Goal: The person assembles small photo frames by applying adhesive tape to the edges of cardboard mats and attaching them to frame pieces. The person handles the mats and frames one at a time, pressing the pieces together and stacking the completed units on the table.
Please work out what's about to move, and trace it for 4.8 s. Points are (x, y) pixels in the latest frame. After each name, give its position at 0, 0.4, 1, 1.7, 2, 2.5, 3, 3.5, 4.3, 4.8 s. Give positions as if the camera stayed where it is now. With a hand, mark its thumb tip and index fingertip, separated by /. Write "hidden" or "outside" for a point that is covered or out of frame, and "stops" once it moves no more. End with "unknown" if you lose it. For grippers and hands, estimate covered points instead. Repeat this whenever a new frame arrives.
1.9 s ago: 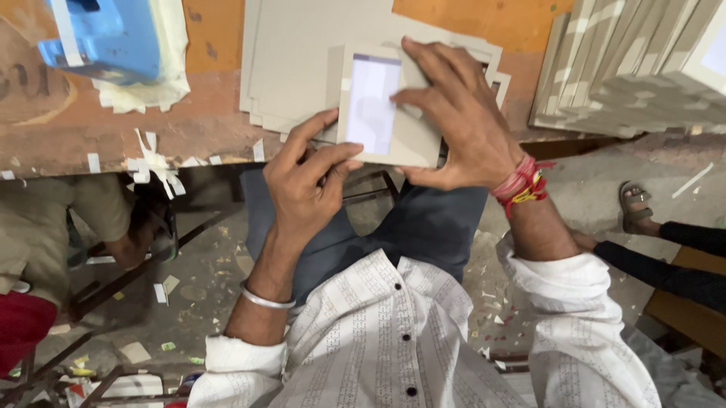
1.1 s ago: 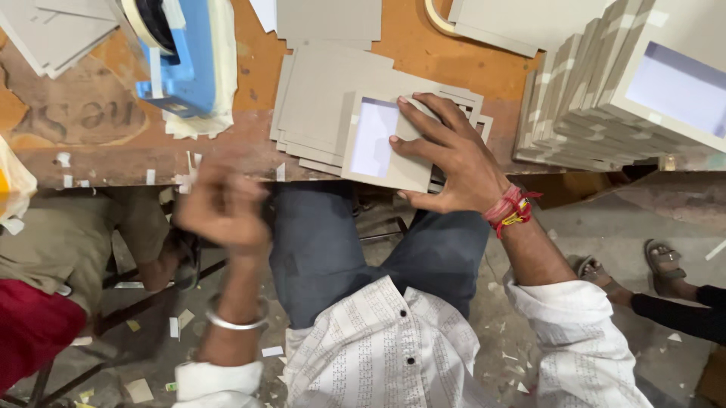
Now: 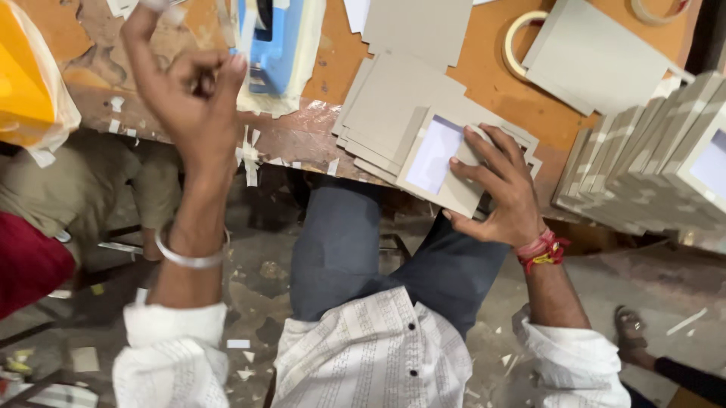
grey cardboard frame with white window: (447, 164) (437, 170) (427, 168) (429, 167) (427, 166) (424, 165) (425, 164) (423, 166) (444, 234) (446, 149)
short strip of white tape: (245, 36) (300, 157) (413, 221) (395, 200) (391, 213) (394, 182) (402, 202) (409, 219) (459, 288) (435, 114)
short strip of white tape: (162, 6) (235, 136) (372, 166) (431, 155) (421, 166) (378, 203) (363, 196) (373, 160) (316, 187) (350, 63)
left hand: (245, 65)/(166, 22) (306, 172)/(235, 147) (420, 209)/(375, 166) (389, 185)/(449, 167) (390, 188)/(436, 182) (385, 188)/(403, 190) (405, 211)/(381, 177) (420, 206)/(368, 160) (385, 224)/(300, 185) (415, 136)/(345, 80)
right hand: (453, 211)/(453, 166) (441, 219)/(447, 182) (438, 217)/(440, 180) (436, 219)/(442, 176) (435, 219)/(440, 179) (431, 218)/(437, 180) (432, 218)/(438, 180) (434, 217)/(439, 184) (460, 311)/(464, 247) (415, 269)/(468, 227)

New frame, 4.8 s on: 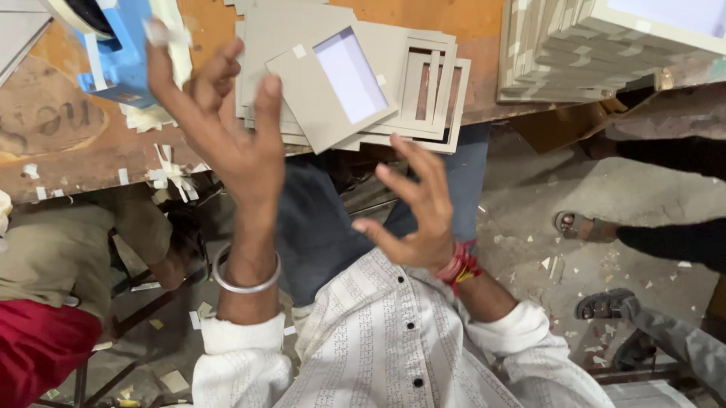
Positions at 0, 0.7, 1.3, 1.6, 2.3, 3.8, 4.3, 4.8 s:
grey cardboard frame with white window: (332, 86) (343, 81) (349, 79) (346, 82) (349, 80) (351, 131) (374, 157) (373, 172)
short strip of white tape: (299, 51) (327, 37) (339, 31) (335, 36) (340, 35) (353, 83) (404, 121) (386, 128)
short strip of white tape: (165, 34) (244, 95) (269, 113) (271, 114) (294, 168) (325, 174) (347, 190) (370, 215)
left hand: (289, 85)/(176, 55) (311, 133)/(235, 90) (310, 128)/(265, 99) (302, 134)/(262, 102) (304, 159)/(296, 146) (317, 186)/(253, 163) (345, 197)/(278, 154) (363, 229)/(307, 149)
right hand: (350, 224)/(378, 164) (346, 145)/(317, 60) (352, 137)/(329, 72) (354, 143)/(328, 80) (356, 143)/(330, 79) (341, 190)/(335, 120) (344, 202)/(379, 142) (363, 250)/(378, 165)

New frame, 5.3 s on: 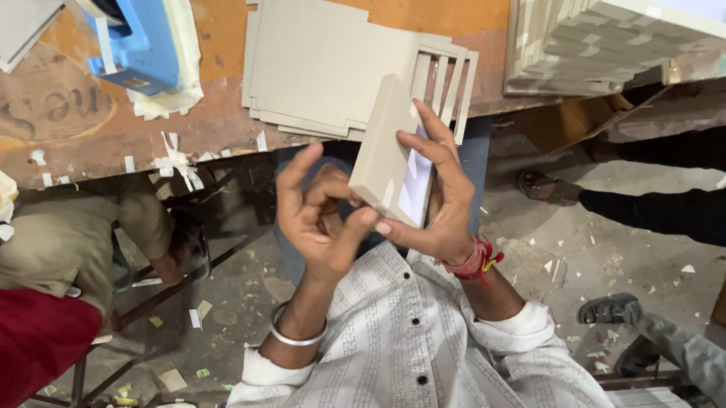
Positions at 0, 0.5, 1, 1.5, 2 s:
grey cardboard frame with white window: (395, 153) (392, 152) (385, 99) (389, 87) (441, 72)
short strip of white tape: (414, 112) (430, 114) (393, 54) (384, 41) (415, 21)
short strip of white tape: (388, 193) (367, 194) (356, 137) (363, 124) (411, 135)
left hand: (368, 204)/(316, 148) (367, 189)/(312, 138) (351, 171)/(324, 143) (374, 170)/(365, 158) (397, 180)/(392, 170)
right hand: (376, 222)/(401, 138) (365, 206)/(398, 149) (367, 157)/(380, 96) (399, 145)/(413, 130) (483, 121)/(487, 120)

